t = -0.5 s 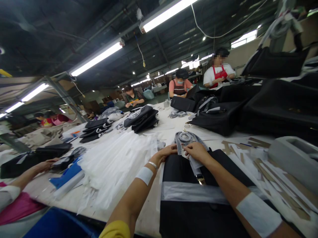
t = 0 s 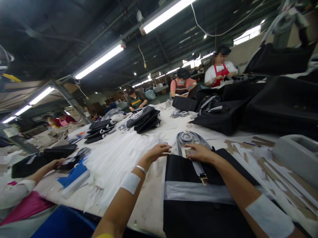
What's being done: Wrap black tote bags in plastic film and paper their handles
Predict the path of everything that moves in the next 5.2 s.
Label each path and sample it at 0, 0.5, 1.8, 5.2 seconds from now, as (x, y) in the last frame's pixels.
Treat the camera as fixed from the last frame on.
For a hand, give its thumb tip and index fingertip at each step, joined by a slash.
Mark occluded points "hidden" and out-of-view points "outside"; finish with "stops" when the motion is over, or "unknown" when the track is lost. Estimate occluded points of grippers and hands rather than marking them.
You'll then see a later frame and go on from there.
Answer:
black tote bag with film band: (205, 194) (205, 194) (205, 194) (139, 114)
left hand: (171, 148)/(171, 149) (174, 147)/(174, 139) (165, 144)/(161, 138) (130, 116)/(127, 117)
right hand: (188, 156)/(183, 148) (181, 148)/(180, 145) (184, 143)/(183, 142) (170, 122)/(169, 121)

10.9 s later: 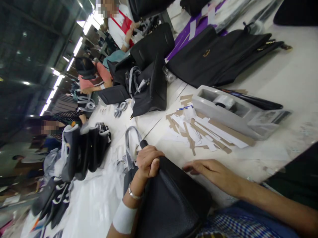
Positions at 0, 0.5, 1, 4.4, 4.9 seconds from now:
black tote bag with wrapped handles: (169, 202) (169, 193) (170, 191) hidden hidden
left hand: (157, 160)/(166, 157) (149, 158)/(160, 156) (166, 144)/(166, 147) unknown
right hand: (190, 167)/(181, 169) (151, 159)/(161, 165) (168, 149)/(170, 150) unknown

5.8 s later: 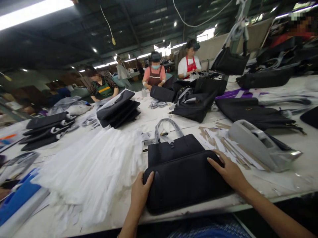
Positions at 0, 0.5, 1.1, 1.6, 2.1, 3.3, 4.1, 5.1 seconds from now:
black tote bag with wrapped handles: (184, 173) (182, 168) (180, 164) (186, 169) (179, 171) (188, 178) (187, 174) (183, 173)
left hand: (152, 173)/(149, 175) (177, 176)/(180, 162) (176, 174)/(177, 161) (181, 176)/(177, 163) (179, 177)/(174, 165) (180, 174)/(171, 162) (152, 177)/(147, 168) (151, 174)/(147, 167)
right hand: (210, 159)/(211, 151) (207, 156)/(207, 147) (187, 165)/(182, 159) (175, 170)/(167, 169) (126, 155)/(120, 157) (188, 164)/(189, 167) (196, 157)/(197, 155) (224, 159)/(215, 149)

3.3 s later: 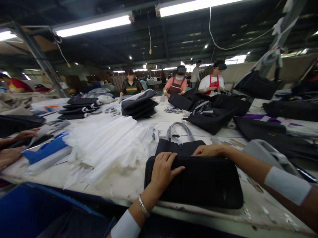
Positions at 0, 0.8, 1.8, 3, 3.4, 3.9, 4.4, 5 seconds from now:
black tote bag with wrapped handles: (191, 175) (190, 174) (185, 174) (185, 166) (189, 156) (186, 158) (194, 179) (196, 185)
short translucent film strip: hidden hidden hidden hidden hidden (167, 136) (168, 144) (168, 152)
left hand: (184, 168)/(177, 156) (157, 164)/(153, 157) (155, 162)/(152, 157) (192, 168)/(189, 158) (187, 153)/(184, 141) unknown
right hand: (194, 161)/(194, 167) (203, 160)/(204, 160) (233, 168)/(224, 159) unknown

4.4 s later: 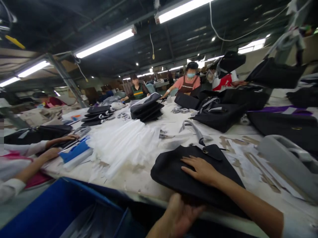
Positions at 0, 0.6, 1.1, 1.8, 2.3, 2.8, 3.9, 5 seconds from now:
black tote bag with wrapped handles: (199, 175) (201, 181) (203, 178) (201, 173) (204, 176) (203, 175) (200, 179) (197, 173)
short translucent film strip: (171, 142) (173, 150) (173, 151) (133, 137) hidden hidden hidden hidden
long translucent film strip: hidden hidden hidden hidden hidden (138, 149) (197, 162) (189, 162)
left hand: (191, 184)/(204, 189) (150, 153)/(150, 151) (151, 152)/(152, 150) (129, 136)/(126, 133) (155, 155)/(134, 149) (150, 156)/(134, 148) (184, 154)/(187, 150) unknown
right hand: (182, 168)/(180, 159) (182, 174)/(180, 161) (182, 174)/(180, 161) (182, 175)/(180, 161) (182, 175)/(180, 161) (182, 174)/(180, 161) (181, 174)/(179, 161) (171, 161)/(165, 156)

